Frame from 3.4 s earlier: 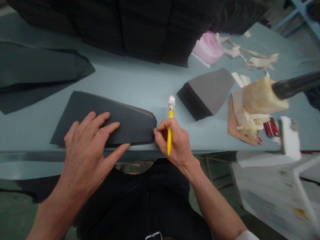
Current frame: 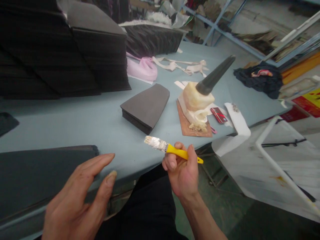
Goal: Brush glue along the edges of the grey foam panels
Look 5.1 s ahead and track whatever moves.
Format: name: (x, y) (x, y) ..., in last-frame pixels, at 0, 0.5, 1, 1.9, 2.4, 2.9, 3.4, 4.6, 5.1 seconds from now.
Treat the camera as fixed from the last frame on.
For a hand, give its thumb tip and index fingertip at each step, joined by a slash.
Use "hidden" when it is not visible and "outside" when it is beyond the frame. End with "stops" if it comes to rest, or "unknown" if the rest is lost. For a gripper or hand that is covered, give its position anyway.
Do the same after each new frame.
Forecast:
yellow-handled glue brush: (173, 150) (187, 141) (198, 127) (200, 116) (245, 117) (230, 112) (230, 111) (231, 115) (234, 109)
left hand: (111, 176)/(113, 157) (144, 147)/(146, 133) (153, 121)/(154, 115) (154, 116)/(151, 114) unknown
right hand: (193, 141)/(175, 148) (205, 134)/(186, 140) (206, 121)/(193, 128) (210, 110)/(198, 118) (257, 108)/(238, 117) (223, 105)/(218, 114) (225, 103)/(219, 115) (229, 108)/(224, 115) (231, 100)/(224, 108)

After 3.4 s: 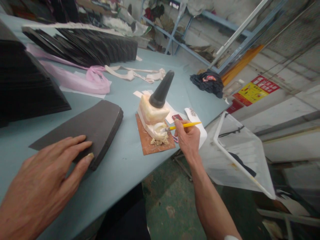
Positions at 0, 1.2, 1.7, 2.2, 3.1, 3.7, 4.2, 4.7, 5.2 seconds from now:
yellow-handled glue brush: (182, 126) (184, 129) (177, 132) (131, 153) (136, 142) (136, 128) (134, 140) (127, 162) (134, 147)
left hand: (89, 160)/(93, 147) (90, 160)/(92, 146) (75, 156)/(89, 144) (68, 158)/(88, 145) (70, 158)/(87, 146) (72, 157)/(88, 145) stops
right hand: (175, 119)/(174, 130) (180, 123)/(179, 129) (172, 123)/(170, 130) (126, 146)/(125, 153) (132, 135)/(131, 140) (135, 121)/(132, 127) (130, 133)/(129, 139) (122, 155)/(120, 163) (130, 141)/(129, 147)

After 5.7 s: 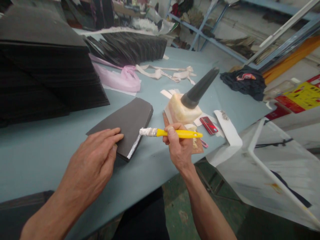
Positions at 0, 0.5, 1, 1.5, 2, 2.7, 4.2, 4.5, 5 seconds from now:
yellow-handled glue brush: (170, 133) (171, 124) (170, 113) (169, 105) (158, 107) (118, 101) (95, 110) (106, 104) (118, 96)
left hand: (117, 147)/(124, 137) (118, 147)/(124, 137) (118, 147)/(124, 137) (118, 148)/(124, 138) (119, 147)/(125, 137) (121, 148)/(125, 139) (128, 150)/(127, 139) (125, 149)/(127, 137) (122, 149)/(125, 137)
right hand: (168, 127)/(165, 132) (168, 117)/(165, 123) (166, 106)/(165, 112) (166, 99)/(164, 105) (154, 99)/(154, 107) (103, 93)/(115, 104) (78, 109)/(90, 118) (90, 104)/(98, 113) (104, 94)/(114, 104)

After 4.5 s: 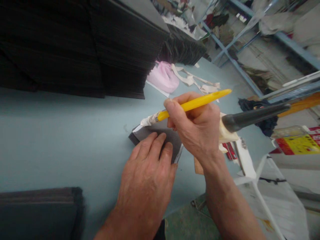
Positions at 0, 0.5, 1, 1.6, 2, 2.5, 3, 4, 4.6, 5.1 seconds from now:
yellow-handled glue brush: (184, 107) (190, 99) (194, 95) (197, 98) (204, 94) (202, 97) (209, 91) (223, 95) (188, 127) (207, 132)
right hand: (163, 100)/(167, 114) (175, 91)/(177, 105) (183, 86)/(183, 100) (186, 87)/(185, 102) (194, 85)/(192, 98) (193, 87)/(191, 100) (199, 81)/(197, 95) (212, 81)/(206, 98) (170, 115)/(171, 125) (216, 113)/(198, 127)

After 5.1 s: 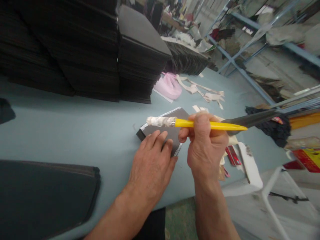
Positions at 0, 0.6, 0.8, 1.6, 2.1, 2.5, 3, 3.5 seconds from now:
yellow-handled glue brush: (194, 125) (241, 170) (235, 178) (227, 179) (229, 181) (228, 184) (227, 186) (255, 208)
grey tapered foam panel: (167, 129) (167, 129) (167, 129) (167, 129) (171, 126) (171, 123) (170, 123) (174, 119)
left hand: (174, 155)/(172, 139) (158, 156)/(168, 142) (163, 158)/(167, 142) (176, 152)/(171, 142) (177, 150)/(172, 143) (176, 148)/(171, 141) (171, 146)/(166, 139) (167, 132)/(173, 128)
right hand: (198, 110)/(189, 123) (259, 164)/(235, 166) (249, 172)/(229, 172) (237, 173)/(222, 176) (238, 177)/(223, 178) (237, 179)/(223, 180) (237, 182)/(222, 183) (266, 207)/(244, 202)

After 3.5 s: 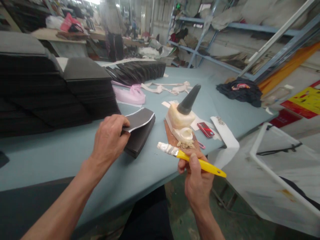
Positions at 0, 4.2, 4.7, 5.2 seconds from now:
yellow-handled glue brush: (190, 159) (70, 187) (75, 189) (80, 187)
grey tapered foam panel: (134, 121) (15, 211) (8, 215) (32, 201)
left hand: (124, 131)/(128, 127) outside unknown
right hand: (192, 154)/(185, 158) (58, 193)/(62, 193) (63, 194)/(68, 194) (65, 192)/(76, 189)

